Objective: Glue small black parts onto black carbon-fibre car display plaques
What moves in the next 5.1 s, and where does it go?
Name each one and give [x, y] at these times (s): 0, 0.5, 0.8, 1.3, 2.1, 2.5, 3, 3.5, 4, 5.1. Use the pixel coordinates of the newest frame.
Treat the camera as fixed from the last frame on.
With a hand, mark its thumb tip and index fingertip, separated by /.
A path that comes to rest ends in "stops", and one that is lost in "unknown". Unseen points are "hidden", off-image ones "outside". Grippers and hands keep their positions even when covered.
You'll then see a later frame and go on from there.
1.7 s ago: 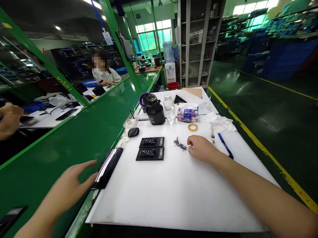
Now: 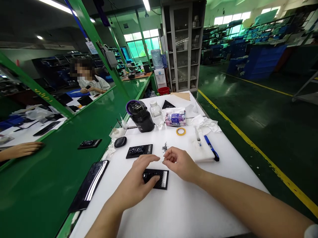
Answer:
black carbon-fibre car plaque: [154, 178] [155, 176] [155, 176] [155, 176] [155, 176] [155, 176] [149, 179] [149, 181] [145, 180] [146, 180]
left hand: [154, 174]/[159, 159] [159, 161]/[160, 165] [156, 161]/[157, 165] [159, 164]/[159, 168] [158, 164]/[159, 165] [159, 164]/[162, 167] [142, 176]/[145, 177] [144, 181]/[147, 181] [142, 176]/[138, 167] [144, 176]/[138, 162]
right hand: [164, 163]/[165, 159] [165, 164]/[165, 160] [164, 165]/[164, 166] [165, 165]/[163, 168] [164, 164]/[165, 166] [165, 164]/[166, 166] [160, 194]/[155, 178] [158, 193]/[150, 182] stops

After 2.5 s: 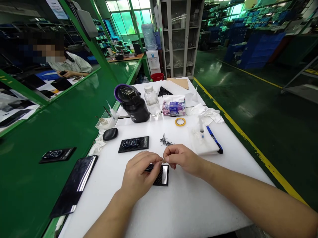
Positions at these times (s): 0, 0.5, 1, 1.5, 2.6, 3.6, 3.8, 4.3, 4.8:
black carbon-fibre car plaque: [154, 175] [146, 178] [146, 179] [142, 178] stops
left hand: [159, 161]/[162, 164] [138, 175]/[142, 176] [141, 179]/[144, 179] [138, 173]/[133, 163] [141, 173]/[132, 158] [141, 173]/[134, 155] [140, 171]/[134, 156] [140, 173]/[133, 157] [140, 173]/[136, 159]
right hand: [165, 160]/[167, 162] [160, 191]/[153, 175] [157, 192]/[148, 180] [157, 191]/[146, 179] [156, 190]/[147, 179] stops

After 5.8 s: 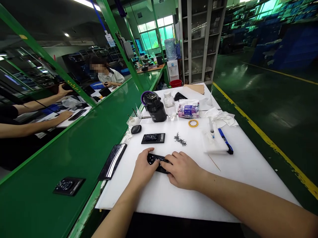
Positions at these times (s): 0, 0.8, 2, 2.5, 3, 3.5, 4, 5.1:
black carbon-fibre car plaque: [159, 163] [159, 164] outside hidden hidden hidden hidden hidden
black carbon-fibre car plaque: [69, 186] [69, 186] [69, 186] [131, 169] [171, 158] [198, 150] [196, 150] [195, 150]
clear glue syringe: [211, 128] [211, 128] hidden [227, 109] [228, 110] [227, 126] [219, 131] [217, 132]

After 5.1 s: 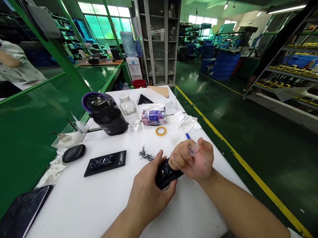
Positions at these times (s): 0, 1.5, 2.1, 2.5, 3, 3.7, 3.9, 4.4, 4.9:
black carbon-fibre car plaque: [167, 173] [154, 188] [145, 190] stops
clear glue syringe: [190, 152] [181, 134] stops
tiny black trim part: hidden hidden hidden hidden [139, 148] [146, 153] [147, 155] [149, 162] [149, 164]
left hand: [170, 178]/[163, 152] [147, 197]/[158, 164] [153, 158]/[156, 157] [156, 156]/[155, 158] [139, 149]/[138, 152] [145, 151]/[144, 156] [147, 152]/[145, 160] [144, 166]/[148, 165] [149, 165]/[147, 174]
right hand: [200, 135]/[194, 163] [179, 124]/[180, 129] [179, 140]/[179, 137] [177, 139]/[176, 140] [154, 159]/[153, 160] [148, 157]/[148, 159] [148, 158]/[149, 160] [150, 165]/[152, 168] [153, 168]/[153, 170]

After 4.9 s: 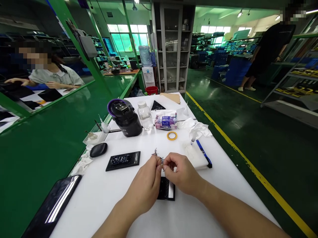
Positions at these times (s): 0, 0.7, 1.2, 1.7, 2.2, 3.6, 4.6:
black carbon-fibre car plaque: [158, 188] [158, 188] [158, 188] [154, 189] [126, 215] stops
left hand: [162, 165]/[160, 173] [161, 162]/[162, 165] [160, 163]/[163, 164] unknown
right hand: [165, 168]/[166, 170] [167, 163]/[169, 166] [166, 164]/[168, 167] [170, 203]/[164, 189] [145, 231]/[137, 212] [142, 234]/[128, 216] [144, 232]/[129, 216]

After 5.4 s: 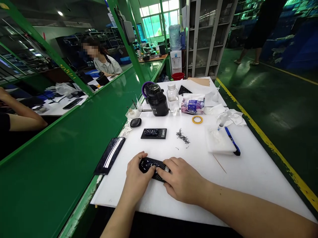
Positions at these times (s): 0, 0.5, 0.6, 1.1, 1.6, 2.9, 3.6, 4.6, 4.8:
left hand: [151, 165]/[146, 154] [147, 173]/[151, 167] [148, 174]/[153, 169] [150, 175]/[155, 169] [150, 171]/[151, 163] [152, 165]/[147, 154] [150, 170]/[151, 163] [150, 178]/[156, 170] [147, 169]/[148, 165]

